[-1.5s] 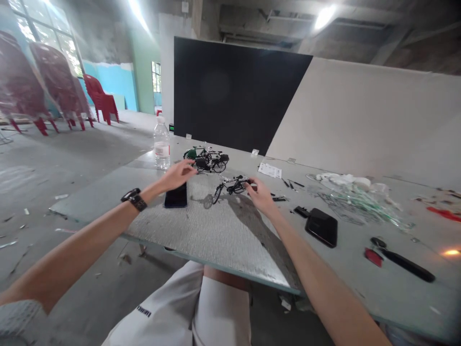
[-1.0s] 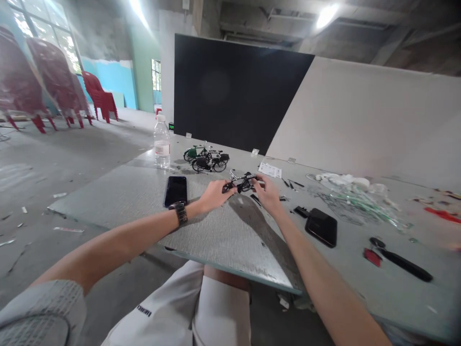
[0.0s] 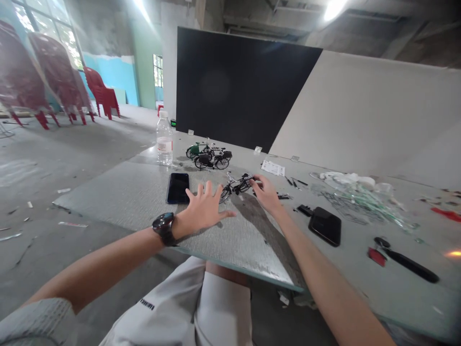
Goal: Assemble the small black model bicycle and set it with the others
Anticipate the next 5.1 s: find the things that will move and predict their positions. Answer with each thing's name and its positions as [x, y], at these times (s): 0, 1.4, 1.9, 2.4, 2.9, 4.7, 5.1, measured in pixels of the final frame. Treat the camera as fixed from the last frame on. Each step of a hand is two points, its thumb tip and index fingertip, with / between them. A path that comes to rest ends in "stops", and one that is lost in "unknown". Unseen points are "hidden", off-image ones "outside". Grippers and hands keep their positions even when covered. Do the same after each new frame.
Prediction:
left hand: [238, 212]/[222, 184] [188, 173]/[192, 167] [189, 172]/[192, 167] [190, 183]/[196, 167] [228, 196]/[227, 185] [230, 197]/[222, 204] [227, 193]/[222, 198]
right hand: [250, 178]/[249, 177] [253, 181]/[253, 182] [252, 182]/[254, 182] [252, 182]/[253, 182] [251, 182]/[252, 181] [291, 202]/[291, 199] [294, 200]/[292, 199]

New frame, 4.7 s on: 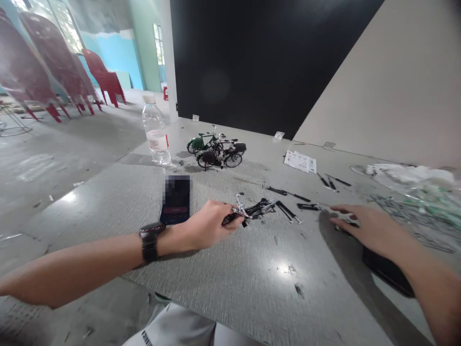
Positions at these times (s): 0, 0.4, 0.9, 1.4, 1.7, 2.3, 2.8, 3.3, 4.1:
small black model bicycle: [252, 210] [247, 207] [242, 209] [245, 206] [246, 206] [251, 207] [249, 208] [249, 208] [243, 198]
black miniature pannier rack: [347, 225] [347, 225] [358, 232] [365, 219] [328, 211] [279, 201] [265, 203] [267, 205] [267, 195]
left hand: [242, 219]/[232, 229] [239, 213]/[231, 219] [238, 216]/[233, 216] [239, 214]/[237, 214] [239, 211]/[235, 217] [240, 213]/[236, 221] [244, 216]/[241, 223] [241, 216]/[235, 223] [236, 199]/[236, 202]
right hand: [329, 215]/[329, 209] [337, 215]/[332, 211] [352, 231]/[342, 220] [345, 217]/[341, 213] [314, 208]/[307, 203] [272, 206]/[270, 191] [261, 212]/[270, 199] [265, 211]/[272, 186] [267, 211]/[266, 196]

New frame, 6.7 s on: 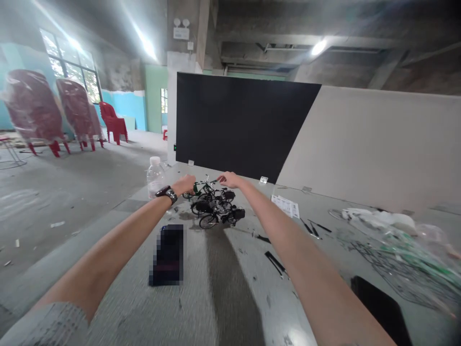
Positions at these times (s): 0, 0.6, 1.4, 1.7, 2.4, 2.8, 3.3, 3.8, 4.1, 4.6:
green model bicycle: [202, 187] [216, 182] [236, 186] [235, 186] [236, 186] [235, 186] [235, 184] stops
black model bicycle with silver trim: [218, 197] [218, 197] [218, 197] [218, 197] [218, 197] [218, 197] [218, 197] [218, 197] [218, 197] [226, 193]
left hand: [193, 193]/[192, 186] [209, 185]/[211, 177] [227, 188]/[229, 180] [226, 185]/[226, 174] [218, 178]/[214, 178] [229, 189]/[225, 183] [229, 187]/[225, 185] [225, 179]/[217, 174] [219, 191]/[214, 189] [223, 191]/[223, 187]
right hand: [219, 185]/[216, 181] [224, 180]/[225, 180] [242, 184]/[243, 185] [244, 185]/[244, 180] [252, 181]/[251, 174] [242, 185]/[243, 183] [240, 186]/[242, 185] unknown

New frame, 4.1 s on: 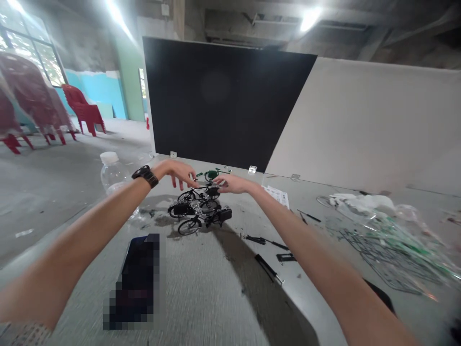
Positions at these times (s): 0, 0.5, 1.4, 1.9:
black model bicycle with silver trim: [201, 194] [210, 188] [221, 185] [221, 184]
left hand: [201, 188]/[196, 185] [206, 187]/[208, 181] [209, 179]/[204, 167] [182, 217]/[184, 211]
right hand: [217, 191]/[212, 183] [222, 192]/[220, 188] [236, 189]/[238, 178] [210, 205]/[208, 203]

